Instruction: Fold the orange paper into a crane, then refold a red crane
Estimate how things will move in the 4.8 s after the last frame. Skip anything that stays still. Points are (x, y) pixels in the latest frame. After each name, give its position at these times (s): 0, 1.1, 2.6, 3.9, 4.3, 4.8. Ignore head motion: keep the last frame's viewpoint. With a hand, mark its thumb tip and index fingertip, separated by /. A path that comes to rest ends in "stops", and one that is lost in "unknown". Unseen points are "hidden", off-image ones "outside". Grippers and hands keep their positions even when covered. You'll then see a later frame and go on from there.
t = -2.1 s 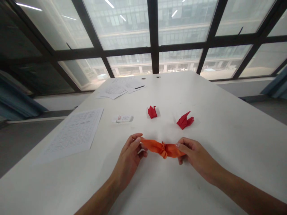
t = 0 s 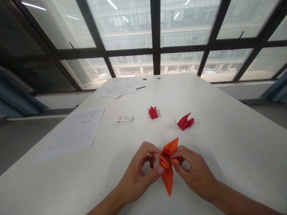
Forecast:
orange paper crane: (167, 162) (166, 155) (170, 156) (167, 163) (168, 160) (166, 158)
left hand: (163, 168)/(163, 158) (151, 145)/(151, 142) (161, 167)/(161, 148) (161, 157)/(158, 155) (166, 166)/(155, 148) (160, 160)/(154, 146)

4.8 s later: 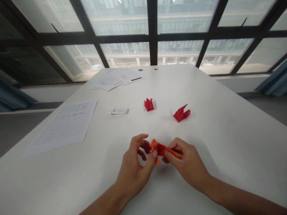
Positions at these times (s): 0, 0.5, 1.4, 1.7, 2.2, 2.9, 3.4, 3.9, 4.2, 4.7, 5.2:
orange paper crane: (160, 149) (159, 143) (156, 147) (155, 147) (134, 122) (138, 117) (137, 104) (141, 117) stops
larger red paper crane: (181, 115) (181, 115) (181, 115) (181, 115) (181, 115) (181, 115) (179, 116) (171, 138) (164, 131) (162, 131) (164, 135)
left hand: (155, 151)/(148, 137) (144, 141)/(139, 131) (150, 144)/(144, 136) (147, 143)/(142, 134) (123, 124)/(118, 122) (139, 126)/(131, 112) (150, 116)/(145, 107) (171, 135)/(172, 138) (157, 124)/(158, 125) (157, 128)/(150, 124) (160, 131)/(152, 124)
right hand: (163, 151)/(168, 154) (167, 141)/(171, 139) (165, 144)/(170, 146) (166, 143)/(171, 146) (171, 139)/(173, 137) (188, 120)/(191, 115) (186, 119)/(182, 116) (179, 136)/(173, 132) (180, 133)/(179, 130) (176, 135)/(177, 137) (175, 139)/(170, 128)

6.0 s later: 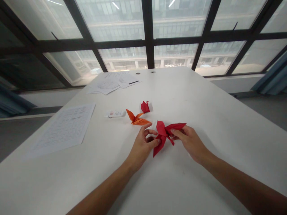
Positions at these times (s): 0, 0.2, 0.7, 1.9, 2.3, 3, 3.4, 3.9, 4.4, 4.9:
larger red paper crane: (164, 133) (165, 133) (156, 133) (163, 136) (161, 133) (161, 137) (163, 137) (168, 142) (166, 140) (166, 138)
left hand: (160, 140)/(152, 125) (161, 139)/(153, 127) (156, 134)/(153, 130) (161, 138)/(161, 140) (158, 134)/(155, 138) (157, 136)/(161, 130) (162, 139)/(161, 135) (164, 141)/(160, 143) (161, 138)/(160, 141) (158, 137)/(157, 131)
right hand: (170, 130)/(167, 130) (172, 128)/(170, 129) (169, 131)/(165, 130) (169, 136)/(168, 136) (171, 136)/(170, 136) (170, 135)/(169, 135) (170, 133)/(170, 129) (169, 148)/(168, 131) (168, 146)/(167, 132) (168, 137)/(170, 132)

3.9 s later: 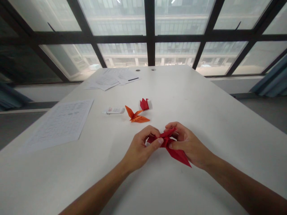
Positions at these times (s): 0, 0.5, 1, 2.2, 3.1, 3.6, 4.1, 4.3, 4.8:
larger red paper crane: (167, 140) (165, 138) (165, 137) (160, 135) (163, 132) (161, 137) (162, 134) (161, 133) (159, 132)
left hand: (163, 140)/(159, 141) (160, 136)/(159, 139) (157, 135)/(156, 129) (155, 131)/(154, 132) (157, 134)/(154, 130) (157, 138)/(154, 133) (159, 138)/(157, 139) (158, 137)/(157, 139) (156, 137)/(157, 131)
right hand: (168, 147)/(168, 129) (167, 144)/(167, 130) (167, 135)/(170, 130) (169, 141)/(167, 145) (169, 131)/(169, 132) (168, 135)/(166, 136) (167, 133)/(168, 133) (166, 135)/(168, 133) (167, 132)/(167, 133)

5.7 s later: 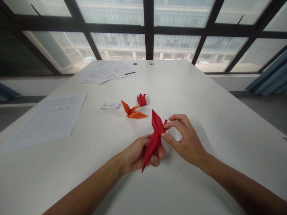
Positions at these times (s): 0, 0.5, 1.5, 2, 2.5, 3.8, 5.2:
larger red paper crane: (157, 136) (157, 134) (154, 127) (161, 129) (158, 129) (166, 131) (158, 137)
left hand: (161, 140)/(163, 143) (158, 138)/(158, 144) (159, 133)/(155, 127) (158, 133)/(157, 127) (158, 131)/(156, 125) (158, 132)/(157, 135) (151, 130)/(153, 131)
right hand: (164, 134)/(164, 128) (168, 132)/(166, 133) (167, 132)/(161, 125) (169, 126)/(165, 123) (166, 129)/(163, 121) (170, 123)/(169, 127) (167, 140)/(163, 142)

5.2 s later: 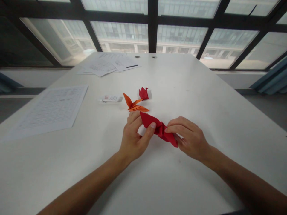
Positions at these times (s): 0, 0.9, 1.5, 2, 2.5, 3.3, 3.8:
larger red paper crane: (160, 130) (163, 126) (161, 125) (162, 126) (162, 133) (169, 123) (163, 120)
left hand: (153, 123)/(155, 124) (159, 124)/(155, 128) (158, 121)/(154, 127) (162, 127)/(156, 129) (159, 133)/(157, 129) (162, 131)/(158, 128) (159, 126)/(154, 122)
right hand: (169, 134)/(165, 135) (167, 125)/(165, 124) (170, 125)/(166, 119) (168, 129)/(165, 125) (167, 133)/(166, 132) (165, 127)/(164, 125) (168, 126)/(165, 128)

